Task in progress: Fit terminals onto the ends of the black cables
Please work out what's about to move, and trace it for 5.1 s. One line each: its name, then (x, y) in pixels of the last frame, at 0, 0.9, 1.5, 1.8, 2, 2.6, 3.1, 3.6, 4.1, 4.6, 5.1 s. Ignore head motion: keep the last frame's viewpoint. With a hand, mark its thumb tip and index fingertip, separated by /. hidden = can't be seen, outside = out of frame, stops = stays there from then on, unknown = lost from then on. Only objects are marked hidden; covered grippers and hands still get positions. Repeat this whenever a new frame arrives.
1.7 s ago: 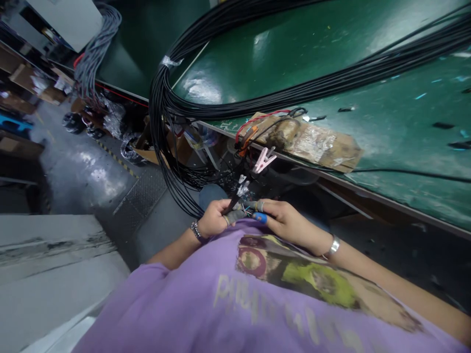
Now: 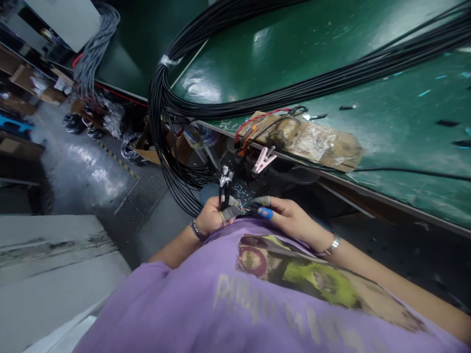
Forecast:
bunch of black cables: (224, 198) (233, 202) (235, 204) (235, 205) (235, 206) (236, 205) (244, 207) (244, 204) (245, 200) (246, 199) (243, 202)
left hand: (245, 215)/(234, 219) (251, 224)/(238, 223) (254, 223)/(237, 222) (254, 222)/(241, 222) (252, 228)/(239, 224) (254, 222)/(247, 220) (256, 221)/(248, 219) (252, 215)/(248, 216) (252, 216)/(250, 215) stops
right hand: (257, 209)/(254, 214) (247, 208)/(251, 211) (252, 208)/(261, 215) (250, 217)/(256, 217) (250, 215)/(253, 216) (249, 215)/(257, 217) (251, 211)/(258, 213) (257, 208)/(257, 212) (258, 210)/(259, 213) (264, 215)/(260, 216) (255, 207)/(257, 210)

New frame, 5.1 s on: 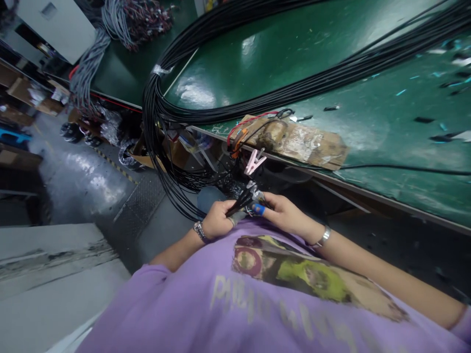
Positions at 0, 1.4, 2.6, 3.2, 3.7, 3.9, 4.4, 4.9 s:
bunch of black cables: (238, 204) (240, 203) (241, 203) (242, 202) (238, 200) (239, 200) (236, 193) (241, 195)
left hand: (252, 218)/(246, 217) (253, 220)/(247, 219) (253, 218)/(251, 214) (252, 217)/(247, 217) (252, 214)/(240, 217) (254, 215)/(241, 218) (250, 208)/(241, 210) (251, 210)/(245, 209)
right hand: (250, 208)/(252, 211) (253, 197)/(258, 203) (248, 204)/(254, 212) (244, 209)/(247, 203) (255, 205)/(252, 202) (253, 201)/(252, 200) (259, 208)/(255, 199) (256, 204)/(255, 192)

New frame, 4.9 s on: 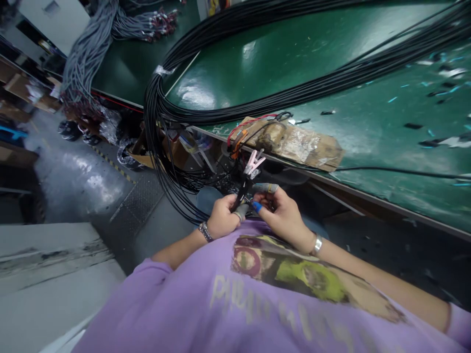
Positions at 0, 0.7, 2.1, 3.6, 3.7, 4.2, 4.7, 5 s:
bunch of black cables: (240, 195) (240, 195) (235, 202) (229, 202) (233, 204) (219, 166) (225, 151) (230, 152)
small black snips: hidden hidden (267, 197) hidden hidden (265, 185) (260, 174) (261, 174)
left hand: (250, 209)/(244, 208) (256, 208)/(247, 209) (252, 223)/(237, 220) (239, 230)/(229, 222) (241, 229)/(231, 221) (234, 187)/(228, 190) (238, 173)/(233, 176) (241, 176)/(235, 178)
right hand: (255, 204)/(253, 192) (252, 201)/(253, 201) (253, 203)/(258, 199) (245, 219)/(246, 226) (240, 218)/(248, 222) (257, 160)/(253, 178) (258, 151)/(247, 169) (257, 153)/(247, 168)

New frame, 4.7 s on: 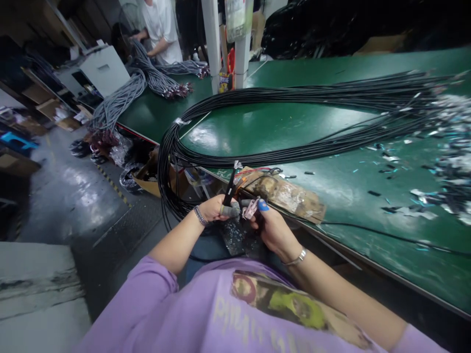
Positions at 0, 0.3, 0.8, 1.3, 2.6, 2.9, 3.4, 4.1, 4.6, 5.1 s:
bunch of black cables: (229, 192) (233, 194) (230, 200) (229, 224) (230, 227) (222, 220) (232, 241) (234, 230) (239, 238) (240, 239)
small black snips: (259, 218) (260, 218) (263, 224) (266, 242) hidden hidden hidden (272, 240) (267, 241) (269, 257)
left hand: (240, 214)/(235, 216) (242, 218)/(236, 217) (241, 221)/(234, 221) (245, 249)/(229, 244) (243, 245)/(230, 245) (239, 232)/(236, 238) (247, 258)/(233, 258) (253, 247)/(239, 252) (252, 251)/(243, 251) (247, 250)/(242, 253)
right hand: (258, 198)/(248, 211) (257, 199)/(248, 210) (264, 205)/(250, 220) (255, 226)/(249, 233) (256, 244)/(247, 233) (258, 234)/(253, 230) (239, 239)/(243, 237) (252, 242)/(255, 242) (249, 245)/(255, 244) (249, 248)/(257, 249)

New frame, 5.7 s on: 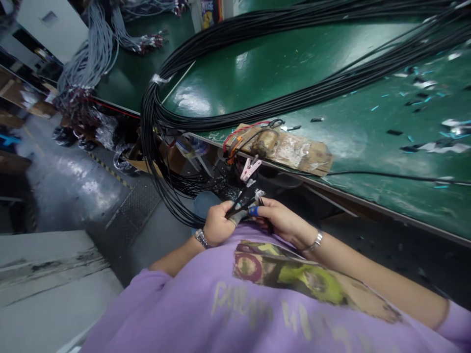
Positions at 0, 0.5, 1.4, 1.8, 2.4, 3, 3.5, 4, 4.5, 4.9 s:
bunch of black cables: (237, 203) (209, 192) (230, 195) (240, 211) (238, 207) (235, 204) (242, 210) (241, 214) (239, 217) (238, 213)
small black snips: (265, 218) hidden hidden (269, 204) (268, 204) (266, 204) (266, 202) hidden hidden hidden
left hand: (247, 214)/(239, 214) (226, 203)/(217, 208) (244, 212)/(239, 221) (246, 214)/(237, 215) (246, 214)/(235, 216) (252, 217)/(243, 217) (243, 217)/(236, 222) (249, 225)/(238, 224) (248, 227)/(235, 226) (249, 226)/(234, 224)
right hand: (245, 210)/(255, 213) (238, 203)/(241, 202) (244, 216)/(250, 214) (249, 215)/(256, 210) (245, 210)/(254, 210) (249, 213)/(254, 211) (250, 216)/(253, 214) (248, 218)/(256, 218) (253, 198)/(261, 203) (247, 221)/(249, 220)

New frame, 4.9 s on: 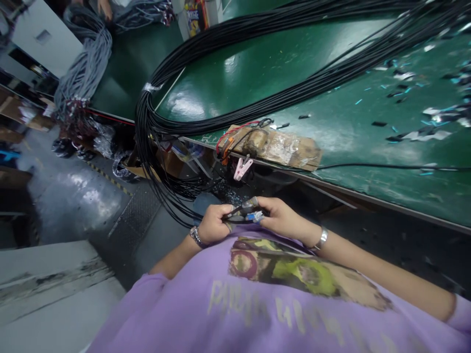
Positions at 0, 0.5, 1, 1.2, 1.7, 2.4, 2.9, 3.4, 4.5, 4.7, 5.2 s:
bunch of black cables: (235, 213) (235, 209) (236, 218) (236, 218) (237, 217) (236, 213) (235, 211) (236, 213) (223, 204) (219, 200) (218, 201)
left hand: (247, 225)/(233, 224) (248, 229)/(236, 229) (248, 236)/(238, 231) (249, 237)/(241, 230) (250, 237)/(239, 231) (248, 234)/(237, 227) (248, 234)/(237, 226) (248, 235)/(237, 228) (246, 217)/(233, 218) (236, 208)/(231, 214) (235, 221)/(230, 226)
right hand: (244, 220)/(247, 219) (250, 225)/(253, 222) (254, 221)/(254, 217) (250, 229)/(251, 227) (249, 216)/(253, 212) (245, 220)/(248, 211) (248, 220)/(249, 212) (242, 220)/(246, 215) (243, 212)/(249, 215) (242, 203)/(249, 205) (237, 216)/(243, 219)

